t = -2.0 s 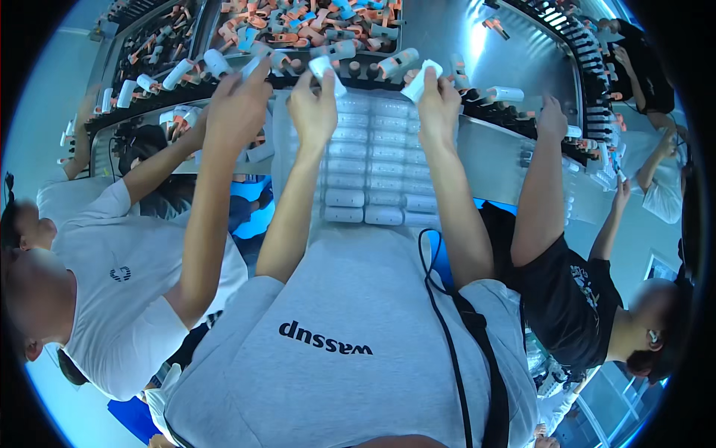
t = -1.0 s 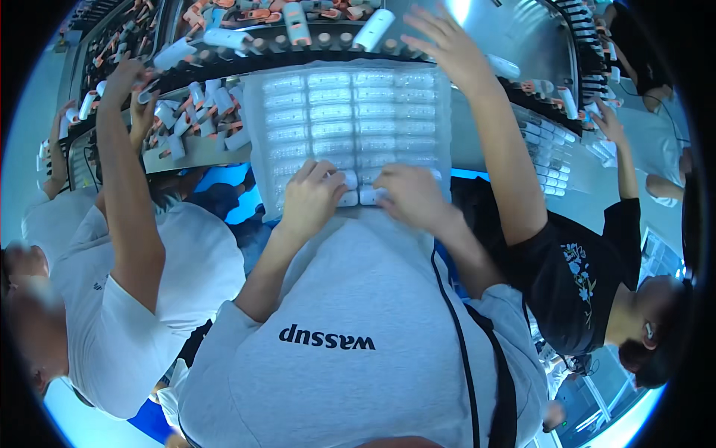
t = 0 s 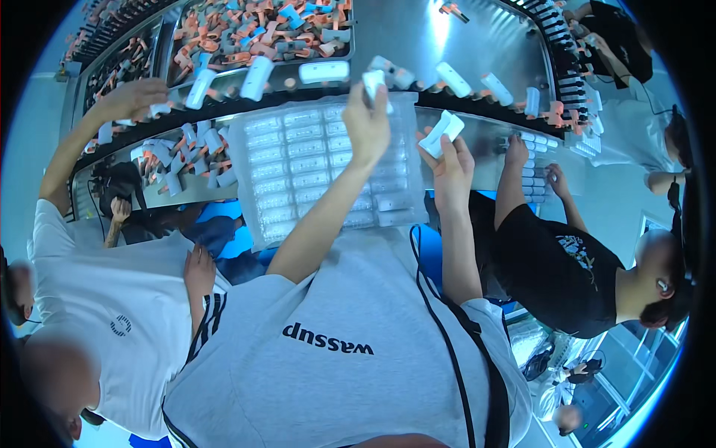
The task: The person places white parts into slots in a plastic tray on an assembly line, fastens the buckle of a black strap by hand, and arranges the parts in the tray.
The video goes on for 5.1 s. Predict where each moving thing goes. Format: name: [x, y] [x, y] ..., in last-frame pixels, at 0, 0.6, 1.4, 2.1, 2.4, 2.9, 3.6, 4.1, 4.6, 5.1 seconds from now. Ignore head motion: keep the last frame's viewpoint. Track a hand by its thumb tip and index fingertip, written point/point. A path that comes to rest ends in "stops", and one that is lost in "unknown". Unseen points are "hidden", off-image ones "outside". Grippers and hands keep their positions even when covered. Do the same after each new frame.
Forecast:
white plastic shell: [375, 87] [301, 66] hidden hidden hidden hidden hidden hidden hidden hidden
white plastic shell: [441, 133] [440, 147] [446, 64] hidden hidden hidden hidden hidden hidden hidden
white plastic shell: [315, 221] [315, 221] [318, 224] [321, 227] [318, 224] [325, 175] [338, 167] [346, 166] [376, 159] [367, 156]
white plastic shell: [393, 202] [393, 202] [393, 202] [393, 202] [382, 202] [405, 174] [393, 166] [389, 165] [419, 167] [393, 164]
left hand: [384, 89]/[376, 84] [308, 78]/[289, 51] [347, 202]/[346, 182] [319, 231]/[317, 224] [317, 236]/[317, 222] [325, 183]/[320, 156] [340, 159]/[343, 154] [347, 160]/[350, 156] [375, 157]/[377, 151] [366, 148]/[373, 146]
right hand: [443, 136]/[437, 126] [443, 148]/[438, 136] [440, 68]/[450, 72] [359, 157]/[363, 142] [389, 210]/[389, 200] [408, 176]/[404, 166] [393, 168]/[381, 177] [383, 173]/[379, 171] [415, 170]/[406, 161] [388, 173]/[386, 164]

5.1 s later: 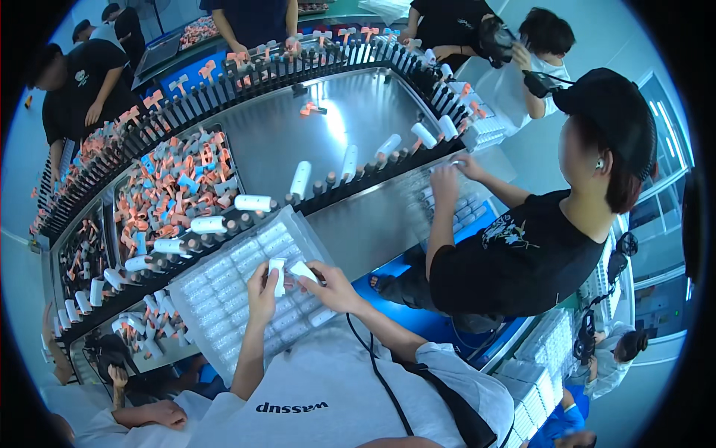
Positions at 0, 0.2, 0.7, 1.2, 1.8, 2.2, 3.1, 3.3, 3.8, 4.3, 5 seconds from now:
white plastic shell: [276, 276] [275, 277] [275, 274] [276, 275] [276, 276] [277, 275] [276, 274] [277, 277] [276, 277] [336, 170] [267, 189]
white plastic shell: [302, 271] [301, 271] [306, 272] [305, 274] [333, 248] [376, 147] hidden hidden hidden hidden hidden
white plastic shell: [322, 317] [322, 317] [322, 317] [322, 317] [322, 317] [322, 317] [322, 317] [323, 316] [320, 297] [313, 293] [310, 291]
left hand: [275, 269]/[282, 264] [273, 269]/[281, 266] [273, 267]/[280, 263] [273, 268]/[281, 265] [274, 269]/[280, 263] [274, 269]/[281, 263] [272, 269]/[280, 264] [275, 271]/[281, 265] [272, 270]/[279, 263] [331, 156]/[326, 149] [275, 201]/[256, 173]
right hand: [303, 280]/[301, 273] [301, 281]/[301, 274] [304, 281]/[302, 272] [303, 283]/[302, 274] [333, 250]/[331, 244] [372, 146]/[379, 147] [322, 315]/[318, 309] [326, 326]/[321, 318] [325, 308]/[317, 294] [312, 300]/[311, 290] [308, 300]/[305, 291]

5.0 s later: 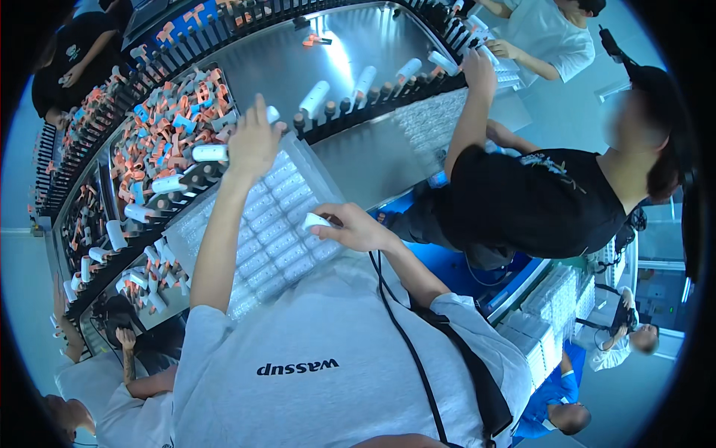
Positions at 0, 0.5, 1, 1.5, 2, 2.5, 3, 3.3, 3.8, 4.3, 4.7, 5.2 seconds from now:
clear plastic tray: [255, 226] [255, 226] [255, 226] [260, 229] [256, 239] [391, 212] [330, 207] [490, 387] outside [494, 424] [489, 416] hidden
white plastic shell: [317, 222] [315, 217] [318, 218] [334, 211] [345, 213] [475, 300] [482, 378] outside outside [493, 433] [494, 378] [406, 253]
left hand: [279, 126]/[258, 98] [244, 225]/[239, 214] [272, 247]/[266, 236] [200, 273]/[204, 271] [193, 303]/[190, 292] [255, 192]/[269, 167] [352, 195]/[364, 159] [466, 326]/[493, 306] outside [495, 405]/[511, 386] [499, 357]/[498, 341] [288, 185]/[286, 166]
right hand: [314, 231]/[311, 221] [315, 225]/[315, 220] [315, 216]/[314, 217] [333, 204]/[328, 194] [346, 206]/[345, 197] [491, 298]/[480, 288] [499, 387]/[493, 364] outside outside [503, 443]/[503, 423] [504, 388]/[504, 370] [413, 248]/[401, 246]

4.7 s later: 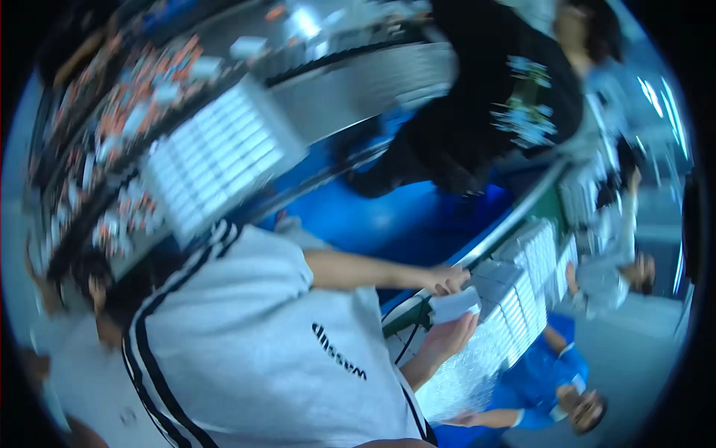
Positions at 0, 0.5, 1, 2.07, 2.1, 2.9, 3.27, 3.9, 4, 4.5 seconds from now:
white plastic shell: [454, 305] [341, 168] hidden [262, 109] [261, 109] [260, 122] [241, 133] stops
white plastic shell: hidden [230, 105] hidden [245, 100] [244, 100] [239, 101] [238, 103] [236, 101] stops
left hand: [465, 295]/[464, 281] [238, 116]/[237, 101] [234, 108]/[234, 97] [241, 108]/[240, 98] [241, 108]/[240, 98] [240, 106]/[231, 95] [241, 108]/[231, 96] [236, 102]/[232, 94] [231, 101]/[229, 90] [227, 100]/[228, 88]
right hand: [468, 314]/[466, 295] [346, 159]/[338, 163] [331, 198]/[337, 209] [256, 112]/[262, 109] [256, 113]/[262, 109] [255, 129]/[263, 119] [240, 140]/[246, 127] stops

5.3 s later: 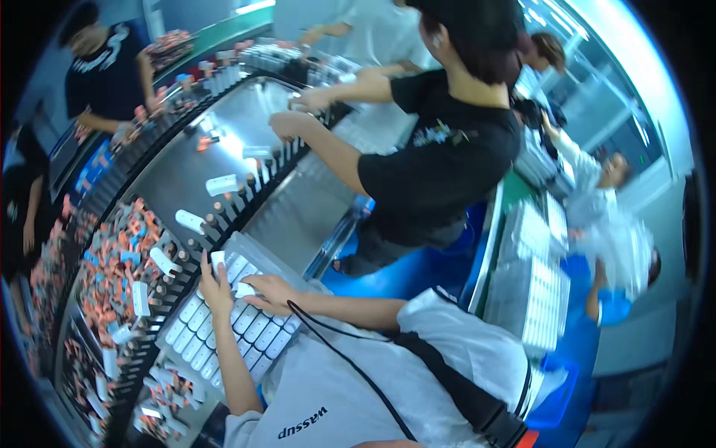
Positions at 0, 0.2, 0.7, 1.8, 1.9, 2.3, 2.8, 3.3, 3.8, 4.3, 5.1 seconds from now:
white plastic shell: [244, 290] [245, 290] [245, 290] [240, 289] [241, 290] [244, 288] [246, 287] [268, 222] [282, 223] [282, 168] hidden
white plastic shell: [218, 263] [217, 265] [212, 266] [203, 264] [205, 265] [214, 265] [217, 266] [214, 264] [240, 154] [216, 188] hidden
left hand: [217, 265]/[204, 252] [218, 266]/[206, 256] [213, 266]/[204, 256] [207, 265]/[200, 257] [209, 265]/[203, 259] [217, 267]/[208, 260] [221, 267]/[212, 257] [220, 267]/[211, 260] [241, 165]/[234, 159] [227, 199]/[215, 192] [181, 348]/[175, 338]
right hand: [245, 302]/[241, 284] [248, 300]/[243, 283] [248, 300]/[244, 283] [243, 301]/[239, 284] [245, 301]/[241, 284] [246, 300]/[243, 283] [248, 298]/[246, 281] [263, 216]/[261, 217] [279, 216]/[275, 216] [274, 172]/[277, 172] [212, 295]/[208, 292]

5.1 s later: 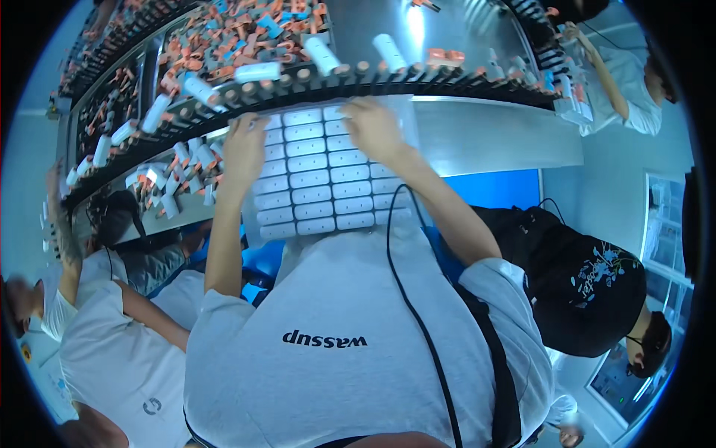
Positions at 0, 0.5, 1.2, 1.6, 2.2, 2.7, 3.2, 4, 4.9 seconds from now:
white plastic shell: [266, 122] [278, 116] [283, 52] hidden hidden hidden hidden hidden hidden
white plastic shell: [339, 112] [339, 107] [358, 53] [298, 66] [211, 95] hidden hidden hidden hidden
white plastic shell: hidden hidden hidden hidden hidden [275, 138] [169, 85] [102, 142] [144, 146]
white plastic shell: hidden hidden [300, 116] [300, 116] [300, 116] [300, 118] [233, 96] [118, 131] [198, 111]
left hand: [261, 135]/[266, 121] [284, 126]/[274, 110] [294, 62]/[276, 54] [252, 73]/[222, 55] [256, 138]/[255, 119] [273, 144]/[270, 131] [161, 95]/[165, 76] [125, 144]/[110, 136] [138, 144]/[139, 144]
right hand: [351, 117]/[350, 111] [348, 118]/[349, 104] [372, 48]/[347, 43] [311, 59]/[282, 63] [241, 87]/[201, 71] [303, 123]/[298, 104] [229, 92]/[232, 92] [152, 127]/[124, 121] [189, 117]/[196, 98]

